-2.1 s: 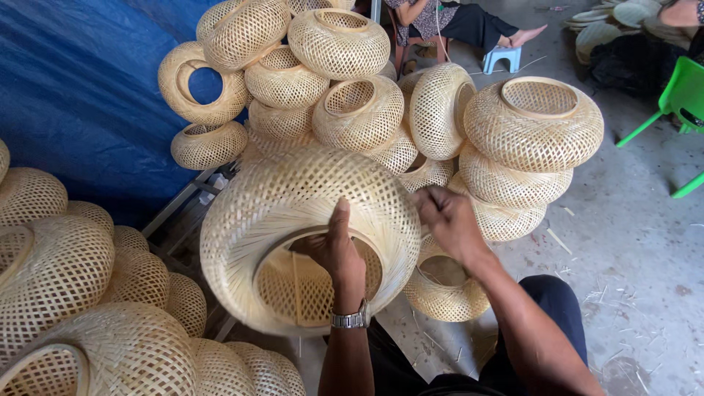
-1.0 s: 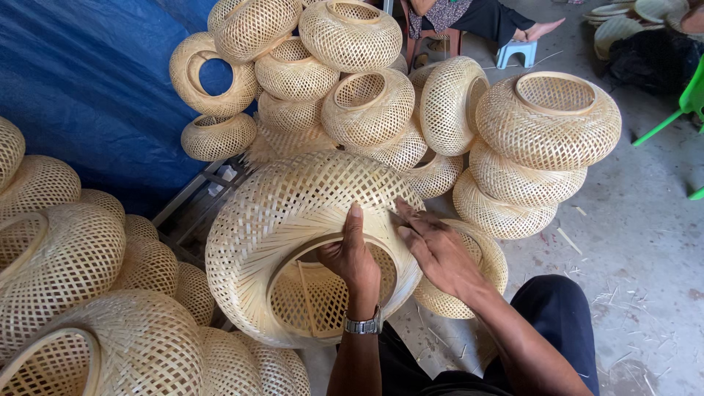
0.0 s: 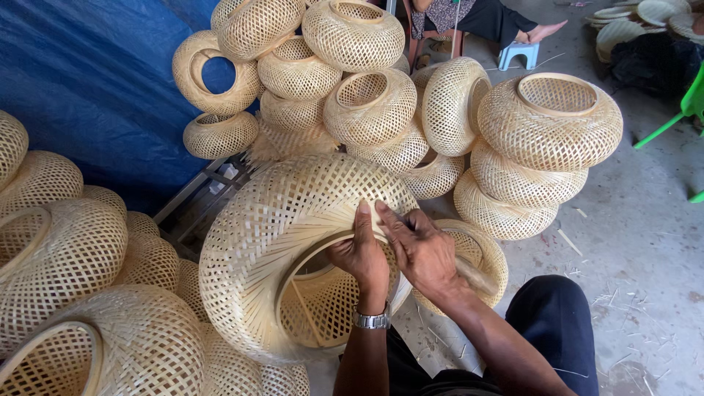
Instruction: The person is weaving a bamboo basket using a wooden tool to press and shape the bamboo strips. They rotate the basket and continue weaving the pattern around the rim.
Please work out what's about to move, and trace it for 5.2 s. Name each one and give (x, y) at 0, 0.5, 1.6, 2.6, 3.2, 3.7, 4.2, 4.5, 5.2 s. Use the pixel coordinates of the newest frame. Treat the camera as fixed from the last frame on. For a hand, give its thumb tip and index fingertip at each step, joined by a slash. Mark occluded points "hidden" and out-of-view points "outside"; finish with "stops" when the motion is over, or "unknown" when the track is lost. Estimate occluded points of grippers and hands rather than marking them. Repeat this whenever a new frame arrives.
round woven bamboo basket: (308, 255) (292, 256) (321, 235) (339, 232) (341, 232) (344, 230) (342, 226) (343, 229) (333, 229)
knife with wooden handle: (445, 257) (492, 238) (445, 238) (445, 186) (446, 194) (477, 220) (462, 248) (457, 246) (449, 251)
left hand: (362, 207)/(359, 202) (329, 208)/(318, 202) (360, 236)/(321, 217) (367, 242)/(342, 213) (369, 243)/(347, 215) (368, 245)/(345, 213) (366, 246)/(350, 224) (363, 237)/(351, 227) (362, 240)/(351, 232)
right hand: (384, 233)/(382, 204) (475, 193)/(480, 181) (400, 245)/(399, 208) (410, 228)/(396, 220) (411, 235)/(399, 226) (419, 195)/(426, 168) (414, 237)/(419, 190) (417, 232)/(419, 203) (391, 264)/(396, 246)

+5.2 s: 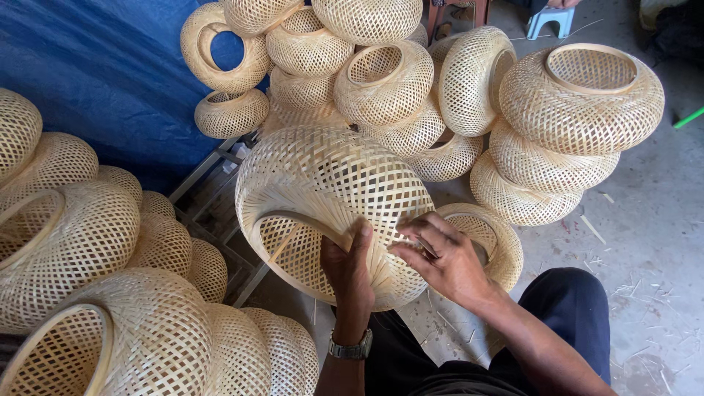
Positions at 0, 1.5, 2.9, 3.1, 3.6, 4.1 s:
round woven bamboo basket: (336, 218) (362, 224) (346, 210) (343, 205) (329, 199) (328, 211)
knife with wooden handle: (455, 244) hidden (486, 243) (482, 259) (463, 230) (463, 239)
left hand: (365, 230)/(355, 221) (342, 223)/(344, 204) (331, 213)/(335, 195) (322, 209)/(326, 193) (351, 226)/(346, 229) (399, 246)/(386, 234)
right hand: (394, 255)/(400, 237) (423, 232)/(414, 217) (443, 216)/(443, 211) (438, 228)/(437, 217) (419, 206)/(425, 178) (409, 240)/(420, 171)

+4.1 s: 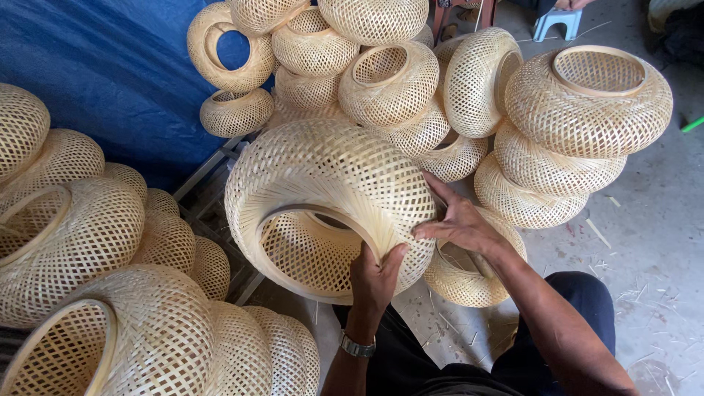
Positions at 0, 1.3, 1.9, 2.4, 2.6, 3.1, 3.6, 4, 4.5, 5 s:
round woven bamboo basket: (330, 211) (379, 216) (366, 214) (356, 216) (356, 217) (350, 211) (345, 213) (343, 215) (362, 217) (400, 215)
knife with wooden handle: (466, 240) (501, 277) (509, 264) (499, 264) (496, 267) (463, 285) (453, 301) (448, 306) (497, 251) (542, 199)
left hand: (402, 247)/(389, 235) (379, 184)/(380, 175) (378, 194)/(377, 186) (381, 210)/(384, 198) (379, 215)/(383, 201) (376, 220)/(378, 210) (370, 220)/(372, 210) (367, 221)/(372, 213) (416, 236)/(415, 227) (387, 238)/(385, 213)
right hand: (412, 241)/(423, 172) (473, 265)/(479, 221) (440, 273)/(438, 228) (429, 269)/(427, 225) (422, 277)/(423, 226) (412, 288)/(412, 234) (427, 283)/(417, 234) (421, 287)/(411, 234) (453, 207)/(460, 153) (489, 198)/(481, 145)

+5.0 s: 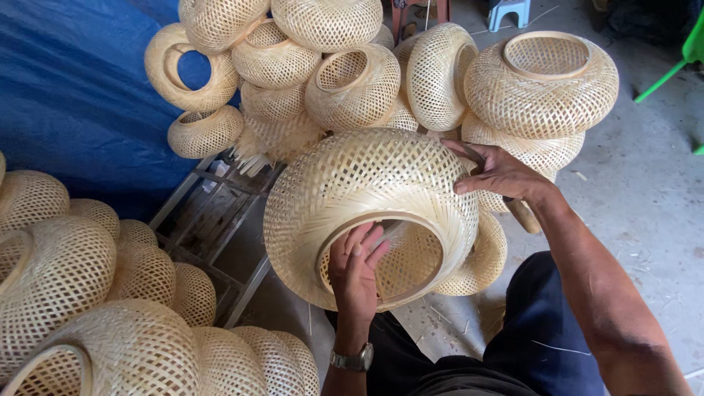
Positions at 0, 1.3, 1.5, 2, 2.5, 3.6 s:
round woven bamboo basket: (371, 220) (353, 219) (351, 219) (345, 219) (333, 216) (358, 219)
knife with wooden handle: (504, 189) (442, 242) (440, 242) (442, 236) (446, 181) (492, 291)
left hand: (358, 244)/(355, 220) (349, 234)/(344, 215) (347, 238)/(342, 218) (342, 227)/(341, 209) (384, 232)/(387, 219) (388, 208)/(384, 185)
right hand: (453, 194)/(442, 142) (406, 237)/(419, 218) (404, 236)/(417, 220) (405, 232)/(408, 215) (405, 220)/(396, 145) (450, 261)/(460, 224)

